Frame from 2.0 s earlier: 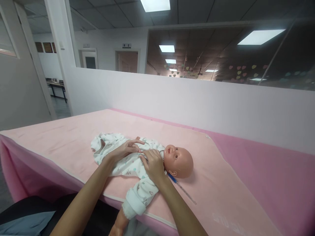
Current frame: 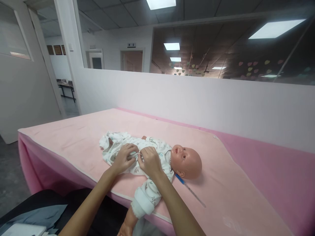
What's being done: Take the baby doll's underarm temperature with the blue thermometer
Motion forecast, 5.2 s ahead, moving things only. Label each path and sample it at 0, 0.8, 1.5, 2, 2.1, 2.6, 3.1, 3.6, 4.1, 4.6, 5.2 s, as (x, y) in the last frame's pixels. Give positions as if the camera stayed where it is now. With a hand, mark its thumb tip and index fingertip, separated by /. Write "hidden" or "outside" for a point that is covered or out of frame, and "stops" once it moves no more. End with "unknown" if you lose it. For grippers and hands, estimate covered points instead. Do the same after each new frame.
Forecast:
blue thermometer: (190, 189) (190, 189) (190, 189) (190, 189) (190, 189) (190, 189) (190, 189) (190, 189) (190, 189) (190, 189) (184, 183)
left hand: (134, 157)/(139, 154) (135, 153)/(135, 153) (135, 150)/(136, 150) (135, 151)/(137, 151) (136, 150)/(137, 151) (135, 151)/(136, 151) (134, 151)/(136, 151) (132, 152)/(135, 150) (132, 152)/(136, 150) (132, 153)/(136, 144) (137, 142)/(140, 139)
right hand: (140, 154)/(140, 156) (140, 152)/(141, 155) (138, 153)/(139, 153) (137, 155)/(139, 153) (137, 155)/(139, 153) (136, 157)/(137, 153) (136, 156)/(138, 153) (136, 157)/(137, 155) (136, 156)/(137, 154) (138, 153)/(139, 154) (182, 180)/(179, 177)

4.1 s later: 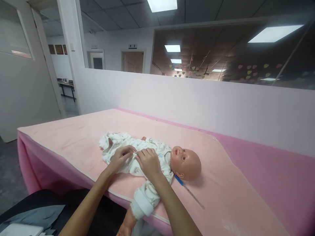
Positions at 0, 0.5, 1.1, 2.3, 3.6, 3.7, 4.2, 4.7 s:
blue thermometer: (188, 190) (188, 190) (185, 184) (174, 139) (188, 196) (186, 192) (191, 194) (191, 194)
left hand: (132, 153)/(136, 151) (131, 154)/(136, 144) (137, 143)/(140, 139) (159, 139)/(160, 139) (162, 154)/(163, 154) (162, 154)/(163, 154) (161, 150)/(163, 151) (163, 150)/(164, 151)
right hand: (136, 156)/(137, 155) (138, 154)/(139, 154) (182, 181)/(178, 178) (188, 127)/(202, 142) (198, 205)/(201, 215) (195, 197)/(197, 205) (159, 153)/(156, 143) (163, 153)/(162, 144)

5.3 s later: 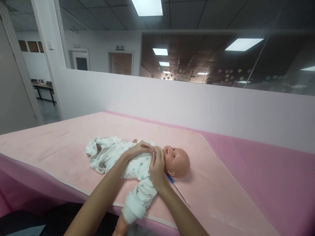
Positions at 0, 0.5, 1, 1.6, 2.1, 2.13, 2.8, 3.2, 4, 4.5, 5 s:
left hand: (152, 151)/(155, 151) (142, 151)/(146, 152) (137, 155)/(140, 153) (137, 158)/(143, 154) (138, 158)/(140, 157) (138, 158)/(140, 157) (138, 159)/(144, 154) (139, 159)/(144, 156) (131, 157)/(131, 153) (126, 152)/(127, 156) (128, 158)/(129, 154)
right hand: (155, 153)/(152, 146) (155, 154)/(152, 148) (155, 156)/(150, 149) (151, 157)/(146, 154) (151, 157)/(146, 155) (151, 157)/(146, 155) (149, 159)/(146, 159) stops

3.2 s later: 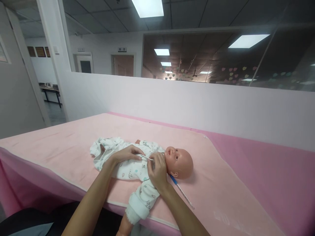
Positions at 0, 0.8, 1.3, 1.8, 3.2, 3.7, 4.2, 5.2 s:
left hand: (142, 160)/(147, 157) (134, 158)/(134, 154) (128, 153)/(130, 156) (131, 158)/(132, 155) (129, 155)/(130, 153) (129, 156)/(131, 154) (130, 156)/(132, 156) (128, 156)/(128, 155)

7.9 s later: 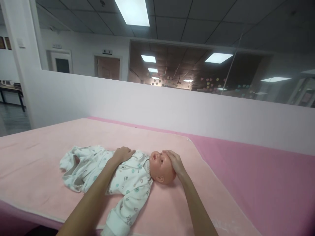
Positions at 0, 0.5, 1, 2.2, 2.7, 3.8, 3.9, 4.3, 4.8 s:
right hand: (167, 150)/(163, 151) (174, 151)/(168, 154) unknown

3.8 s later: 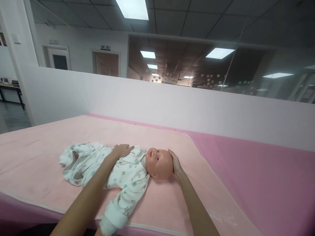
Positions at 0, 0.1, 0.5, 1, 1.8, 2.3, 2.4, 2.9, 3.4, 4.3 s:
right hand: (168, 147)/(159, 152) (168, 147)/(159, 152) (180, 146)/(175, 145) (168, 148)/(161, 151) (172, 148)/(166, 149) (167, 149)/(161, 153) (168, 149)/(161, 152) (170, 148)/(165, 149) (167, 148)/(159, 152) unknown

